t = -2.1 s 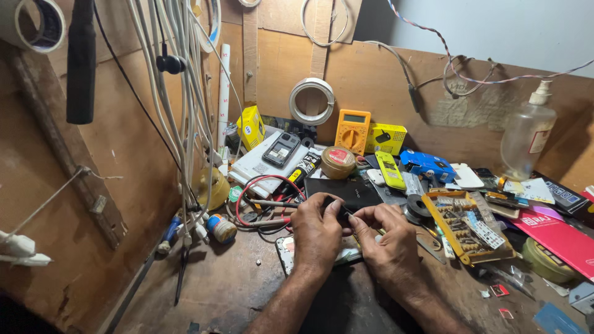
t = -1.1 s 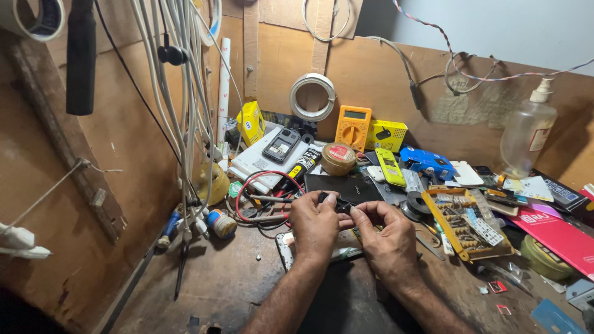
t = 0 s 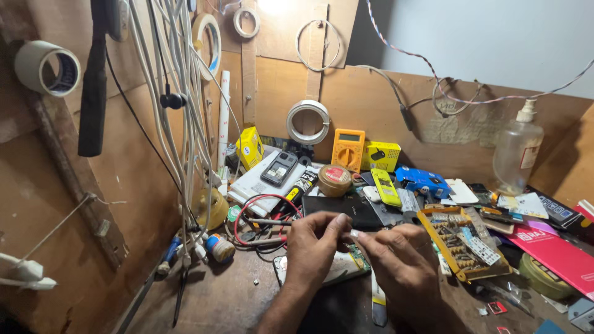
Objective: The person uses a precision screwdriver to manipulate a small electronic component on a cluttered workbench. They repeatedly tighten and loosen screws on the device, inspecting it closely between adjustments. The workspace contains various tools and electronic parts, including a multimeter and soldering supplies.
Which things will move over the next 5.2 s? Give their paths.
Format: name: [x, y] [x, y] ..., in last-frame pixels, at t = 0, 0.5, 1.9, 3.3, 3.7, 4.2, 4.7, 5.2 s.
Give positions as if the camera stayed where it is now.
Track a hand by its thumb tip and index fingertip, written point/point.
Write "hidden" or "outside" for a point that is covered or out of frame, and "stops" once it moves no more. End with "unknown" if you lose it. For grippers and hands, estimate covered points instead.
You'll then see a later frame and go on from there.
left hand: [344, 217]/[349, 220] [346, 226]/[351, 226] [349, 237]/[343, 222] [345, 232]/[350, 236] [352, 228]/[352, 241] [348, 226]/[352, 239] stops
right hand: [363, 248]/[361, 234] [368, 253]/[358, 235] [362, 239]/[357, 230] [361, 236]/[356, 240] [362, 237]/[357, 243] [366, 236]/[361, 243] [359, 236]/[355, 242] [366, 233]/[360, 241]

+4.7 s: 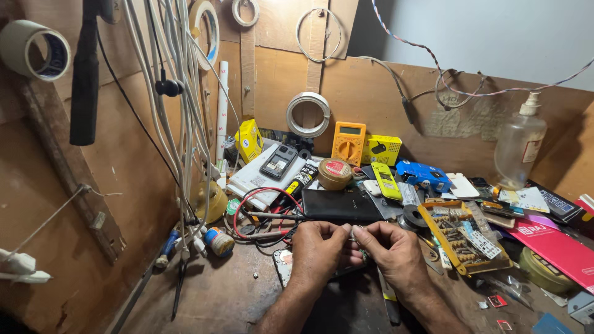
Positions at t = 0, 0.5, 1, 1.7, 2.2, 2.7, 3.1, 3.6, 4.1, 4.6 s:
tiny square speaker component: [352, 233] [354, 231] [352, 231] [356, 225] [358, 231] [356, 230] [380, 250] [405, 275] stops
left hand: [348, 223]/[350, 237] [346, 222]/[349, 238] [345, 220]/[349, 234] [342, 219]/[346, 232] [349, 229]/[346, 221] [347, 225]/[341, 217] [340, 219]/[339, 214] [341, 219]/[342, 214] [340, 219]/[340, 213] [336, 218]/[341, 210]
right hand: [359, 231]/[354, 238] [366, 228]/[359, 236] [359, 233]/[354, 226] [365, 229]/[357, 230] [365, 230]/[361, 241] [368, 228]/[359, 223] [377, 225]/[369, 215] [404, 267]/[410, 269] [410, 269]/[413, 264] [395, 261]/[401, 259]

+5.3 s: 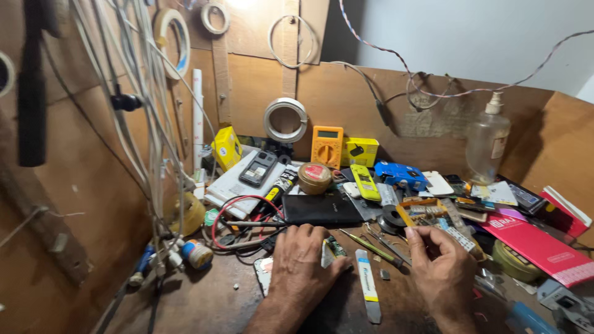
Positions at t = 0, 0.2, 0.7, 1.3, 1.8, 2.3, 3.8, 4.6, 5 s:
black plastic speaker housing strip: hidden hidden hidden [354, 240] [341, 249] [337, 250] [331, 249] stops
metal tweezers: [388, 246] [388, 246] [388, 246] hidden hidden hidden [359, 241] [348, 234] [352, 235]
left hand: [343, 262]/[325, 237] [322, 228]/[317, 221] [289, 236]/[292, 210] [339, 274]/[328, 225] [339, 278]/[318, 227] [338, 272]/[317, 228] [337, 272]/[309, 228] [335, 273]/[308, 226] [338, 276]/[313, 228]
right hand: [412, 232]/[415, 233] [400, 236]/[402, 234] [383, 244]/[386, 242] [370, 248]/[368, 243] [351, 247]/[357, 247] [343, 245]/[352, 245] [346, 260]/[335, 231] [354, 250]/[344, 240] [341, 259]/[332, 240]

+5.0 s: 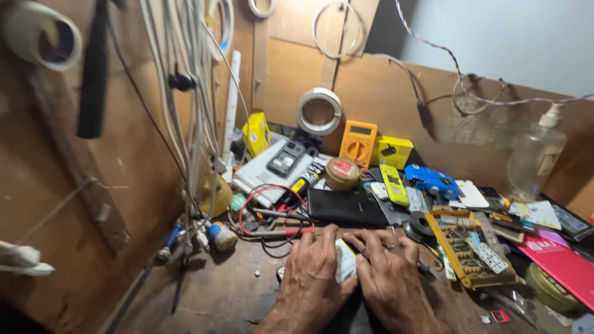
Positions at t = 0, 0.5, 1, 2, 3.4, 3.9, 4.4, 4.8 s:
gold precision screwdriver: hidden hidden hidden hidden [379, 240] [387, 216] [381, 214] [376, 211]
left hand: [355, 275]/[334, 225] [353, 281]/[333, 232] [355, 280]/[337, 236] [354, 278]/[335, 234] [354, 279]/[337, 245] [356, 279]/[347, 256] stops
right hand: [360, 259]/[351, 238] [378, 239]/[380, 234] [356, 230]/[360, 227] [353, 236]/[355, 239] [386, 252]/[398, 245] [396, 217]/[398, 219] [378, 214]/[378, 212] [368, 212]/[389, 185]

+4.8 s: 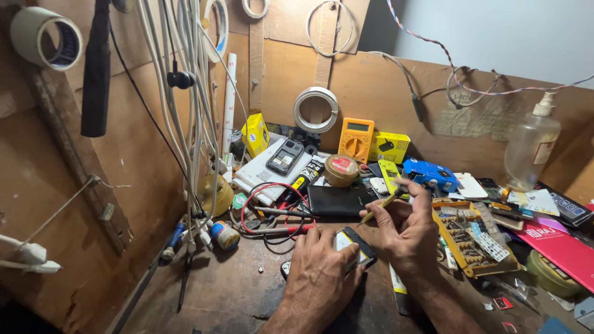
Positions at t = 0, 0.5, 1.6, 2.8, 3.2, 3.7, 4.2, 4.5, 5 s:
opened smartphone with exposed battery: [330, 257] [331, 257] [331, 257] [333, 252] [333, 248] stops
gold precision screwdriver: [381, 206] [379, 209] [374, 206] [374, 206] [373, 209] [374, 212] [381, 208] [372, 210] [369, 212]
left hand: [362, 271]/[354, 254] [361, 271]/[353, 255] [363, 270]/[355, 253] [364, 266]/[358, 247] [364, 262]/[360, 243] [363, 258]/[360, 243] stops
right hand: [373, 208]/[393, 180] [371, 212]/[388, 181] [362, 204]/[375, 184] [369, 214]/[374, 199] [367, 212]/[377, 202] [369, 206]/[386, 202] [378, 217]/[385, 206] [367, 207]/[381, 204] [362, 212]/[375, 205]

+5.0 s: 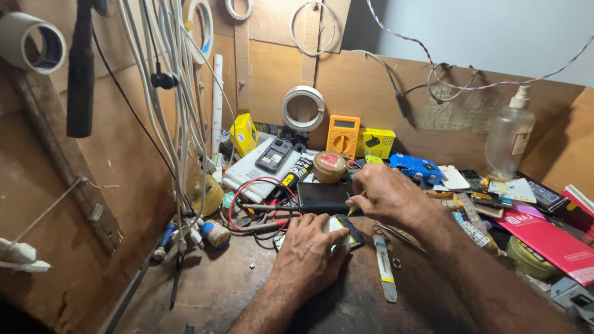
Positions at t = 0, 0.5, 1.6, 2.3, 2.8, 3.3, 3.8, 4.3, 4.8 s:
gold precision screwdriver: [355, 205] [355, 205] [351, 202] [387, 206] [391, 228] [381, 225] [388, 229] stops
black phone back cover: [329, 198] [329, 198] [329, 198] [329, 198] [329, 198] [329, 198] [340, 196] [339, 201] [371, 194]
left hand: [348, 249]/[346, 235] [350, 250]/[348, 234] [346, 250]/[344, 231] [340, 242]/[327, 201] [330, 233]/[326, 208] [329, 228]/[331, 205] [319, 216]/[319, 180] [315, 218]/[321, 173] [345, 190]/[348, 197]
right hand: [349, 205]/[361, 197] [352, 207]/[362, 198] [353, 206]/[357, 195] [379, 202]/[386, 199] [385, 229]/[394, 225] [385, 227]/[392, 225] [388, 222]/[393, 220] [392, 221]/[395, 218] [398, 213]/[395, 213]

